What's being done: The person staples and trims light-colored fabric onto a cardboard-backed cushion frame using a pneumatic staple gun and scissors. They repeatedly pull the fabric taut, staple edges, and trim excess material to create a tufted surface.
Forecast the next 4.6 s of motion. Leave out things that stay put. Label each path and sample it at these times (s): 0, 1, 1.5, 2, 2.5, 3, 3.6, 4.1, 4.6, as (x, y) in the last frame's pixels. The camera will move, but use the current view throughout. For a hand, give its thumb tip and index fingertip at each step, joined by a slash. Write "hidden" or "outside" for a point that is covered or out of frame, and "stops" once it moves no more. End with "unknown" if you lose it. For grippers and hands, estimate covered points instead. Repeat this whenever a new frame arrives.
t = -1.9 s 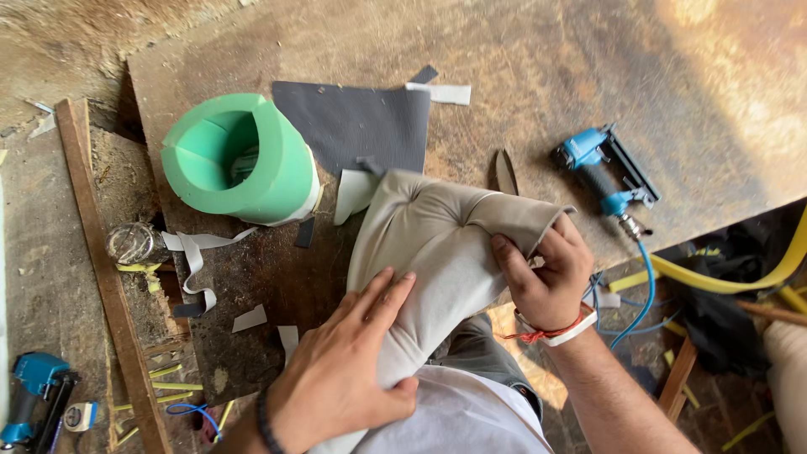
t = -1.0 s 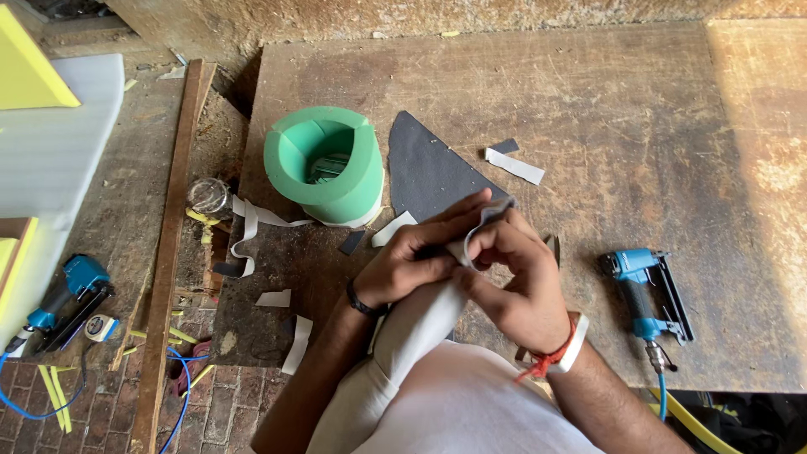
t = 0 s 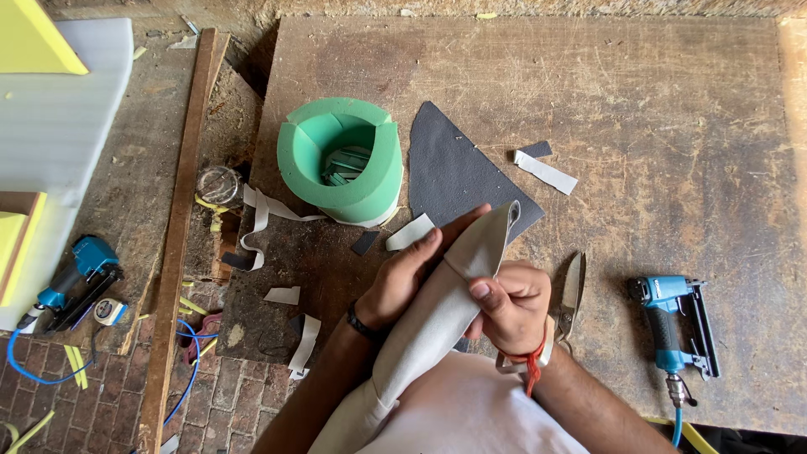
light grey upholstered cushion panel: (422, 328) (395, 322) (401, 330) (400, 337) (399, 305) (414, 329) (412, 327) (408, 336) (429, 348)
blue pneumatic staple gun: (672, 322) (668, 304) (640, 275) (559, 278) (549, 293) (563, 277) (580, 277) (537, 325) (632, 269)
left hand: (439, 231)/(480, 210) (448, 239)/(425, 187) (458, 242)/(436, 184) (453, 262)/(439, 192) (426, 194)/(423, 156) (467, 253)/(445, 177) (477, 234)/(452, 166) (481, 230)/(462, 169) (481, 286)/(499, 175)
right hand: (478, 286)/(476, 315) (629, 314)/(664, 298) (625, 313)/(631, 287) (552, 321)/(553, 282) (542, 335)/(542, 299) (554, 327)/(546, 298) (576, 330)/(573, 315) (550, 382)/(537, 326) (613, 287)/(642, 258)

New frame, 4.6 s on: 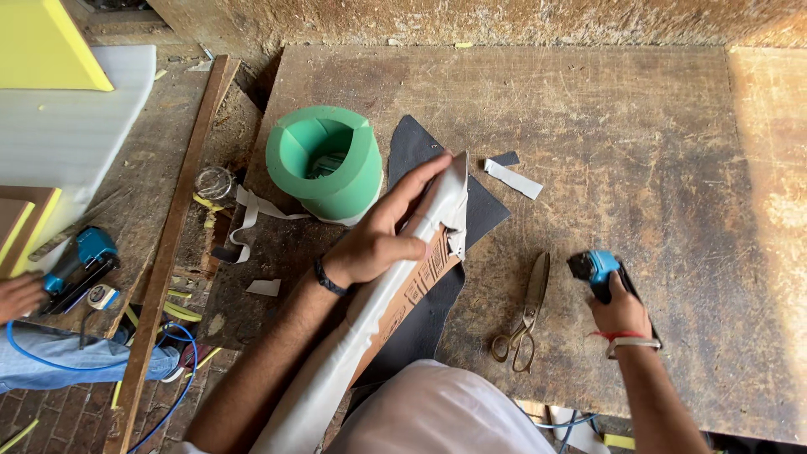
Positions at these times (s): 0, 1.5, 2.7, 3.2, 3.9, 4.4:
light grey upholstered cushion panel: (376, 309) (408, 336) (391, 311) (392, 319) (386, 337) (383, 335)
blue pneumatic staple gun: (603, 277) (612, 304) (603, 285) (521, 231) (524, 258) (534, 262)
left hand: (424, 253)/(443, 157) (468, 213)/(483, 222) (431, 227)/(432, 189) (435, 237)/(434, 185) (438, 286)/(427, 189) (429, 282)/(418, 187)
right hand: (584, 294)/(612, 266) (483, 252)/(473, 280) (582, 290)/(590, 287) (507, 266)/(505, 226) (514, 300)/(508, 263) (524, 302)/(519, 261)

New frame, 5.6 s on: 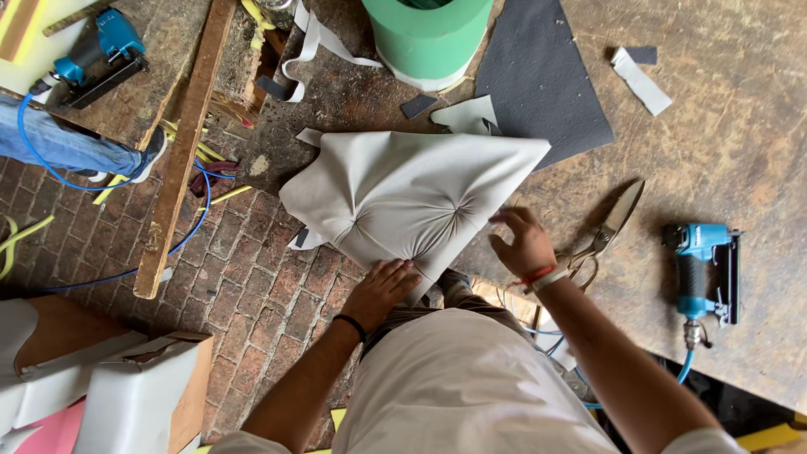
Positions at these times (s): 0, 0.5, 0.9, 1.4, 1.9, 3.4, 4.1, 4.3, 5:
light grey upholstered cushion panel: (403, 199) (402, 205) (437, 228) (503, 208) (481, 196) (454, 204) (467, 257) (472, 255) (461, 236)
left hand: (400, 291)/(419, 274) (400, 283)/(366, 264) (376, 247)/(369, 218) (475, 166)/(480, 127) (431, 205)/(447, 172) (422, 273)/(427, 270) (472, 234)/(448, 186) (464, 250)/(449, 194) (413, 274)/(403, 214)
right hand: (491, 235)/(492, 221) (475, 202)/(480, 147) (493, 296)/(501, 255) (459, 280)/(467, 267) (496, 219)/(498, 207) (540, 175)/(574, 143) (557, 220)/(532, 207) (534, 207)/(527, 199) (554, 207)/(543, 197)

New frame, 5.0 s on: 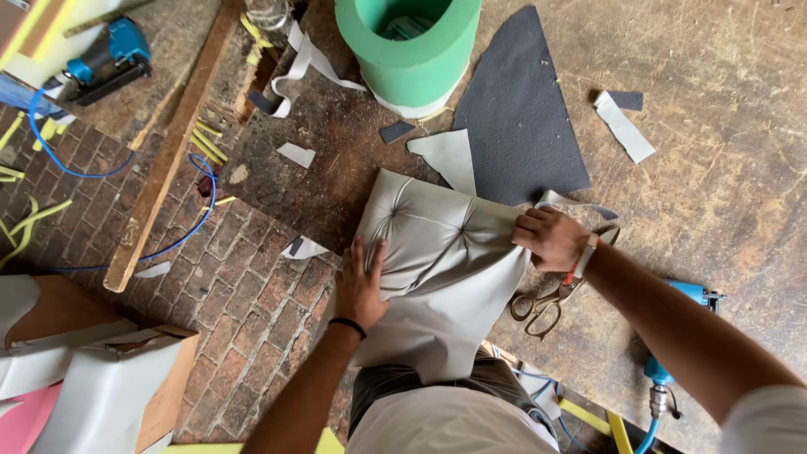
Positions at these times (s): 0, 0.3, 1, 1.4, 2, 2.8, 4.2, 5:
light grey upholstered cushion panel: (435, 265) (393, 247) (467, 236) (477, 247) (477, 249) (476, 249) (467, 217) (474, 216)
blue pneumatic staple gun: (675, 322) (675, 322) (675, 322) (675, 322) (675, 322) (675, 322) (668, 337) (637, 331)
left hand: (385, 297)/(379, 237) (377, 229)/(391, 195) (531, 181)/(535, 175) (549, 216)/(556, 208) (580, 222)/(569, 213) (579, 225)/(585, 209) (548, 180)/(574, 158) (560, 183)/(582, 157)
right hand: (531, 247)/(519, 236) (520, 203)/(510, 164) (624, 196)/(607, 182) (626, 277)/(626, 258) (610, 249)/(595, 229) (594, 258)/(585, 251) (624, 328)/(637, 319) (581, 321)/(599, 318)

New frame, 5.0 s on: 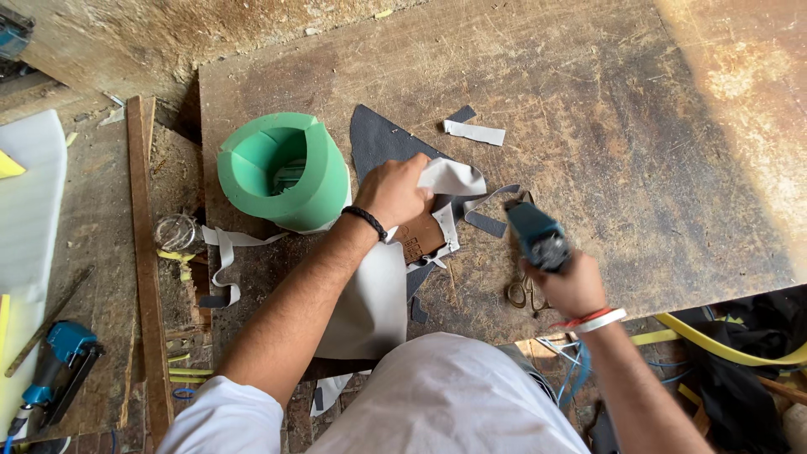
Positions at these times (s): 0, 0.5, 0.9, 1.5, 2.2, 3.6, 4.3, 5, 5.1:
light grey upholstered cushion panel: (397, 252) (354, 212) (393, 252) (404, 260) (392, 253) (403, 250) stops
blue pneumatic staple gun: (540, 240) (601, 215) (616, 215) stops
brass-handled scissors: (527, 284) (527, 284) (496, 246) (508, 283) (327, 303) (354, 358) (332, 371) (334, 353) (341, 342)
left hand: (429, 190)/(428, 166) (247, 236)/(222, 232) (350, 344)/(343, 341) (351, 349)/(342, 348) (336, 327)/(332, 331) (335, 339)/(327, 343) (341, 357)/(335, 360) (328, 357)/(308, 364) (333, 350)/(318, 355)
right hand: (525, 264)/(536, 252) (581, 234)/(582, 214) (498, 267)/(508, 241) (550, 290)/(555, 293) (408, 248)/(395, 232) (412, 327)/(439, 329) (381, 374)/(408, 382) (374, 364)/(402, 371) (380, 352)/(407, 361)

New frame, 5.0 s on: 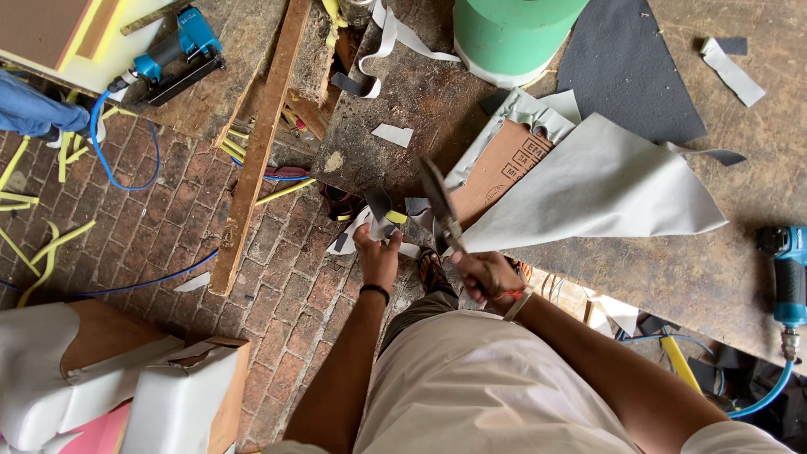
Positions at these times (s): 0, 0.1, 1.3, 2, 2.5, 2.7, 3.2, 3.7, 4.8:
light grey upholstered cushion panel: (555, 177) (555, 177) (628, 179) (634, 169) (638, 174) (637, 182) (626, 181) (624, 172) (588, 184)
blue pneumatic staple gun: (787, 271) (787, 271) (787, 271) (787, 271) (787, 271) (787, 271) (787, 271) (796, 287) (731, 160)
brass-handled scissors: (450, 227) (465, 221) outside stops
left hand: (401, 226)/(378, 220) (408, 223)/(388, 218) (645, 71)/(628, 52) (653, 84)/(667, 86) (637, 66)/(653, 70) (638, 71)/(673, 36) (629, 77)/(602, 107) (621, 99)/(607, 76) (608, 121)/(609, 81)
right hand: (454, 258)/(471, 279) (468, 252)/(483, 274) (656, 134)/(708, 70) (693, 91)/(706, 81) (682, 99)/(731, 73) (639, 93)/(665, 90) (626, 101)/(637, 90) (718, 287)/outside (684, 215)/(676, 220)

